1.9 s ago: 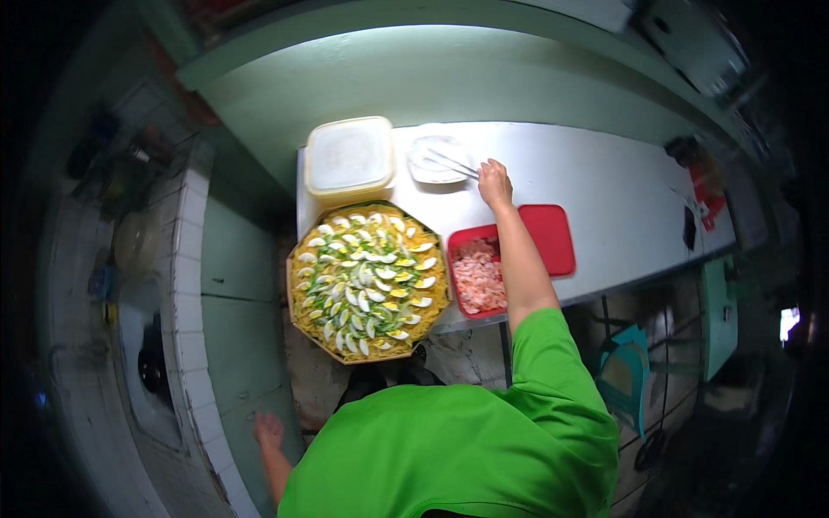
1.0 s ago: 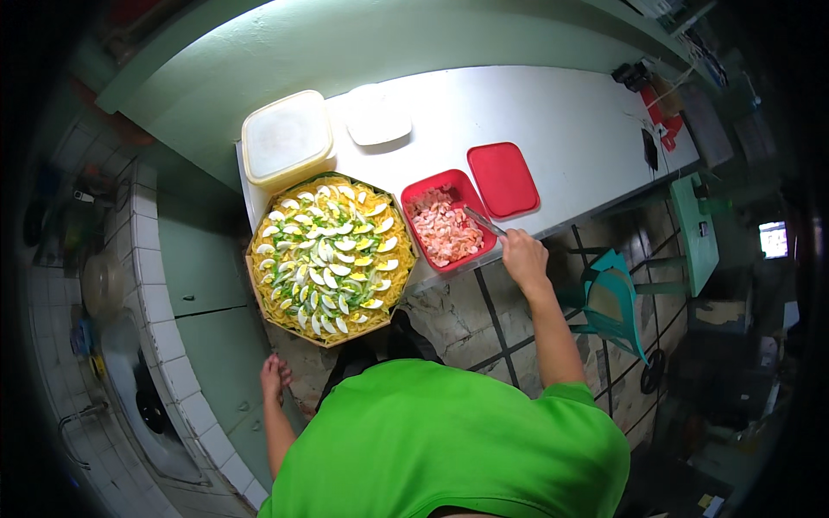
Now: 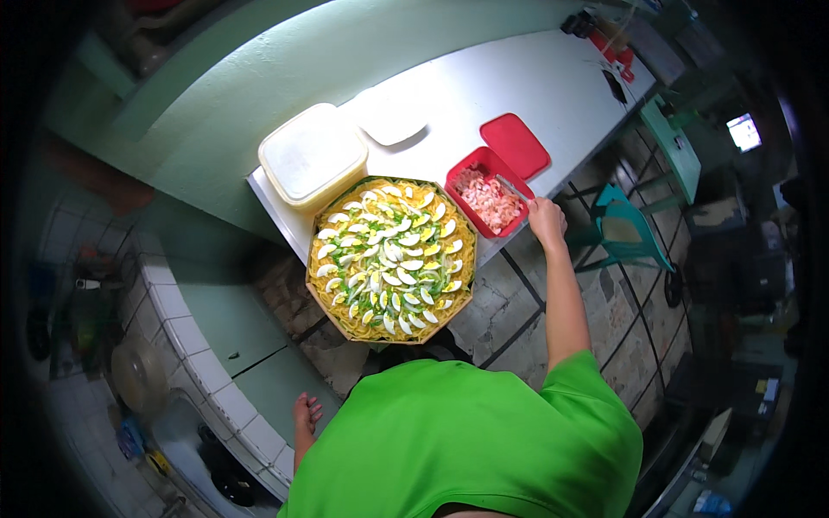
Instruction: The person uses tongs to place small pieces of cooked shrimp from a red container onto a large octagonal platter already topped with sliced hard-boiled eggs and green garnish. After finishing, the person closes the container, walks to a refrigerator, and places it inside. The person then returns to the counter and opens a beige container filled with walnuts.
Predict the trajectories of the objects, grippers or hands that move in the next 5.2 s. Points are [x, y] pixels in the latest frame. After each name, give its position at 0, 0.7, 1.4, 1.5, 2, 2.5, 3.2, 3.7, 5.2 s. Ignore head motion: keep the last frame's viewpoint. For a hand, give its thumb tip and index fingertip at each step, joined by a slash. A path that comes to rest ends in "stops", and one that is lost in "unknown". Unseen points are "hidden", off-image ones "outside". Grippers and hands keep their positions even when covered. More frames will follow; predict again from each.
metal tongs: [514, 190] [510, 193] [421, 200] [456, 183] [510, 198] [393, 218] [454, 165] [516, 195] [512, 201]
left hand: [302, 393]/[304, 392] [301, 382]/[302, 380] [305, 375]/[307, 374] [306, 378]/[308, 377] [300, 376]/[302, 375] [308, 386]/[310, 386] [307, 391]/[310, 390] [302, 377]/[304, 377] [302, 378]/[304, 377]
right hand: [531, 201]/[534, 206] [524, 203]/[530, 206] [447, 216]/[450, 209] [480, 202]/[482, 196] [525, 208]/[532, 208] [426, 229]/[427, 220] [484, 192]/[482, 186] [534, 214]/[538, 207] [529, 215]/[532, 217]

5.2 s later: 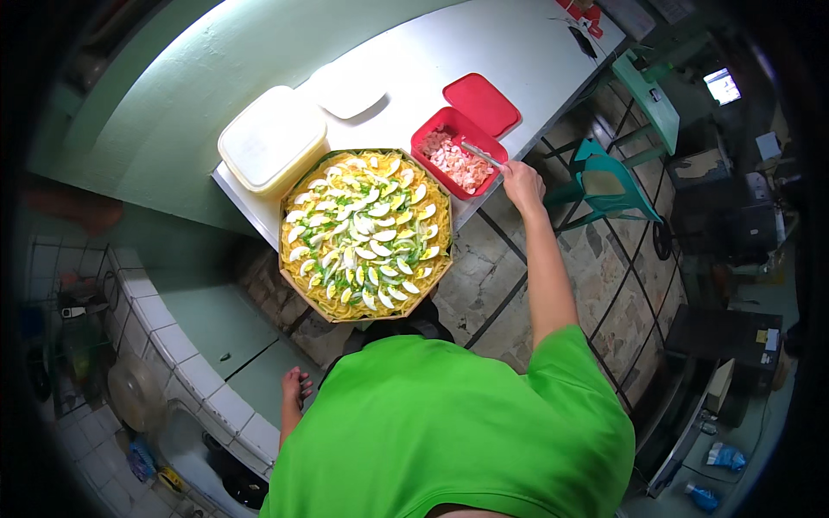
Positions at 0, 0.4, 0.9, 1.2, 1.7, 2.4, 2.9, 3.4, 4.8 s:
metal tongs: [484, 155] [480, 155] [461, 239] [502, 176] [501, 151] [460, 163] [502, 152] [493, 150] [467, 132]
left hand: [296, 365]/[298, 364] [297, 364]/[299, 363] [291, 349]/[293, 348] [294, 350]/[296, 348] [297, 360]/[299, 358] [299, 359]/[301, 358] [294, 360]/[296, 358] [338, 359]/[339, 358] [331, 368]/[333, 366]
right hand: [504, 168]/[508, 170] [506, 168]/[505, 161] [493, 248]/[492, 234] [525, 194]/[526, 192] [520, 157]/[523, 159] [495, 180]/[496, 173] [516, 163]/[522, 164] [505, 159]/[511, 161] [492, 146]/[494, 139]

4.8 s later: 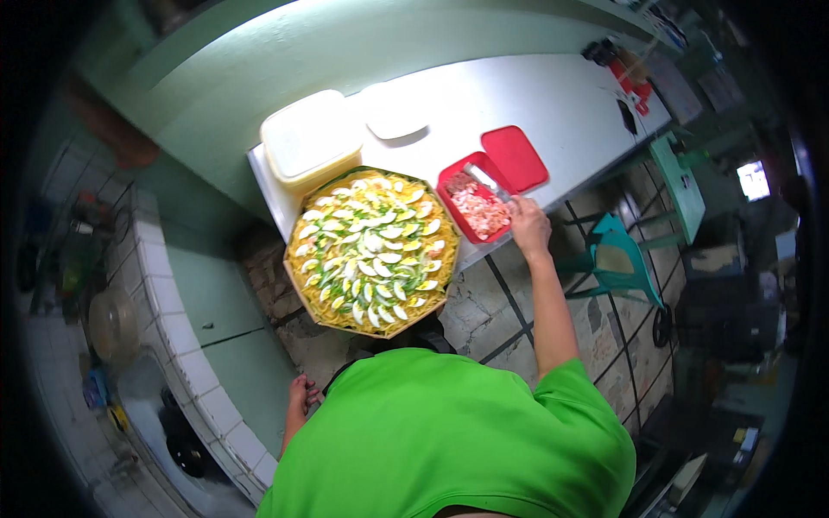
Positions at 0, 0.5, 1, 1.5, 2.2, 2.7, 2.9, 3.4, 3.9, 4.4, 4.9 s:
metal tongs: [491, 184] [484, 199] [461, 213] [362, 284] [499, 195] [498, 191] [423, 263] [405, 281] [512, 211] [498, 213] [447, 305]
left hand: [304, 372]/[307, 371] [301, 364]/[303, 363] [305, 378]/[308, 378] [308, 392]/[310, 392] [300, 378]/[302, 376] [303, 378]/[304, 377] [305, 379]/[307, 379] [304, 380]/[305, 380] [301, 372]/[301, 372] stops
right hand: [512, 202]/[515, 196] [503, 209]/[505, 212] [493, 229]/[491, 223] [391, 292]/[385, 281] [517, 205]/[521, 209] [523, 205]/[523, 204] [465, 266]/[461, 259] [447, 284]/[444, 278] [532, 223]/[535, 217] [523, 226]/[524, 221] [483, 314]/[479, 303]

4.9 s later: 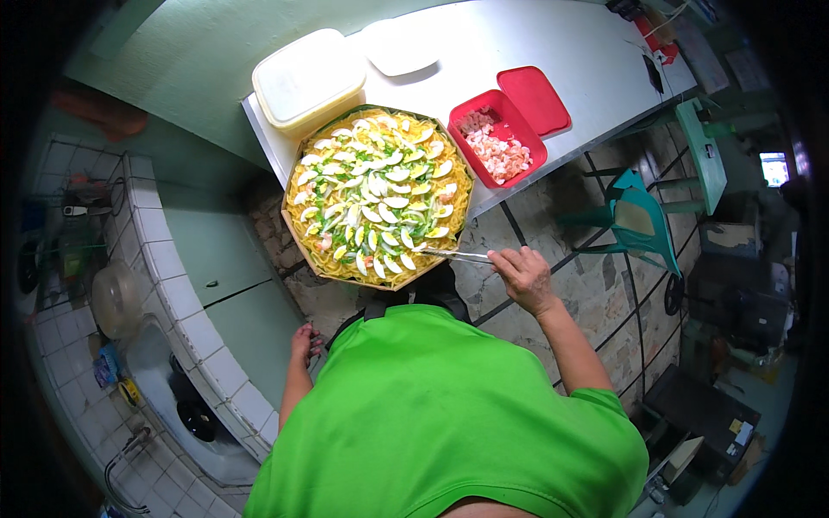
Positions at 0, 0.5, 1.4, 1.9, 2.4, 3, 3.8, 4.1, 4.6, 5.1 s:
metal tongs: [459, 255] [532, 158] [491, 140] [434, 140] [521, 159] [520, 155] [433, 133] [505, 144] [497, 149] [375, 211]
left hand: [309, 323]/[312, 324] [308, 322]/[311, 321] [310, 325]/[311, 324] [310, 335]/[313, 334] [304, 325]/[307, 324] [304, 325]/[306, 324] [312, 341]/[315, 340] [307, 331]/[308, 329] [304, 326]/[306, 324] [309, 337]/[312, 336]
right hand: [498, 267]/[494, 255] [554, 191]/[554, 183] [527, 160]/[526, 155] [471, 155]/[470, 151] [542, 170]/[545, 173] [550, 170]/[549, 169] [470, 148]/[468, 149] [530, 155]/[532, 154] [531, 165]/[531, 162] [408, 214]/[406, 204]

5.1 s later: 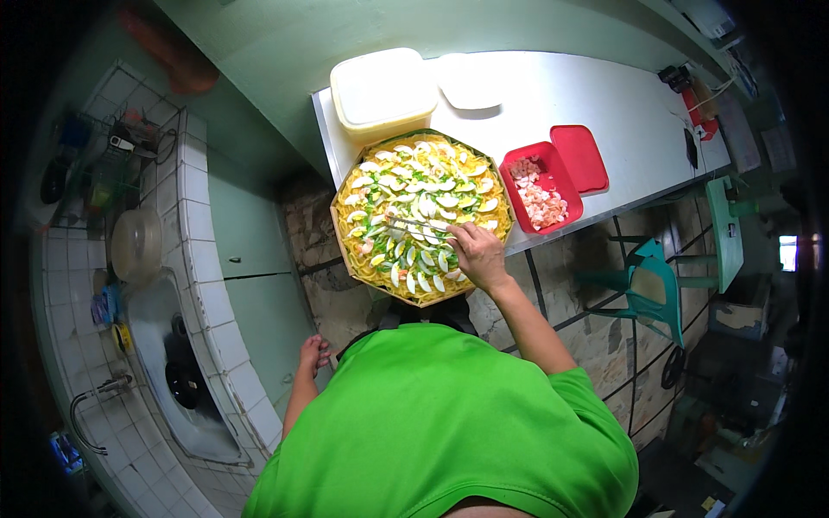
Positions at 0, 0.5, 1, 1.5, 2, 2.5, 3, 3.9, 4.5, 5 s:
metal tongs: [421, 229] [554, 188] [536, 191] [448, 243] [559, 187] [546, 199] [475, 266] [556, 189] [494, 240] [558, 202]
right hand: [450, 239]/[451, 229] [576, 202]/[576, 206] [565, 212]/[564, 208] [484, 257]/[482, 253] [579, 199]/[580, 202] [578, 220]/[577, 215] [508, 284]/[507, 270] [576, 203]/[577, 205] [521, 256]/[522, 254] [581, 214]/[581, 219]

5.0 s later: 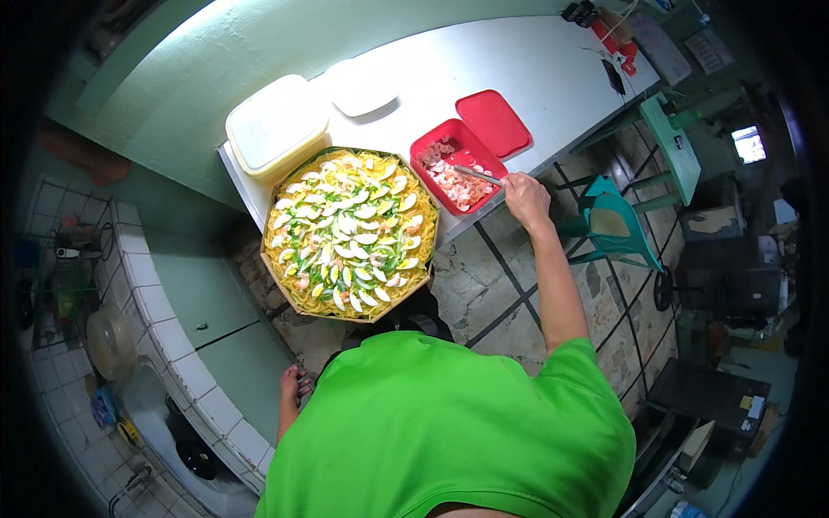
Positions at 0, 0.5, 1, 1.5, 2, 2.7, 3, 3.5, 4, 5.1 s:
metal tongs: [479, 175] [466, 168] [407, 207] [481, 159] [468, 165] [466, 160] [425, 185] [385, 219] [484, 191] [383, 247]
right hand: [506, 179]/[509, 184] [494, 173]/[496, 172] [444, 212]/[442, 211] [507, 178]/[510, 175] [492, 170]/[496, 175] [491, 162]/[496, 166] [465, 192]/[460, 183] [419, 222]/[416, 211] [508, 196]/[508, 188] [420, 248]/[420, 246]

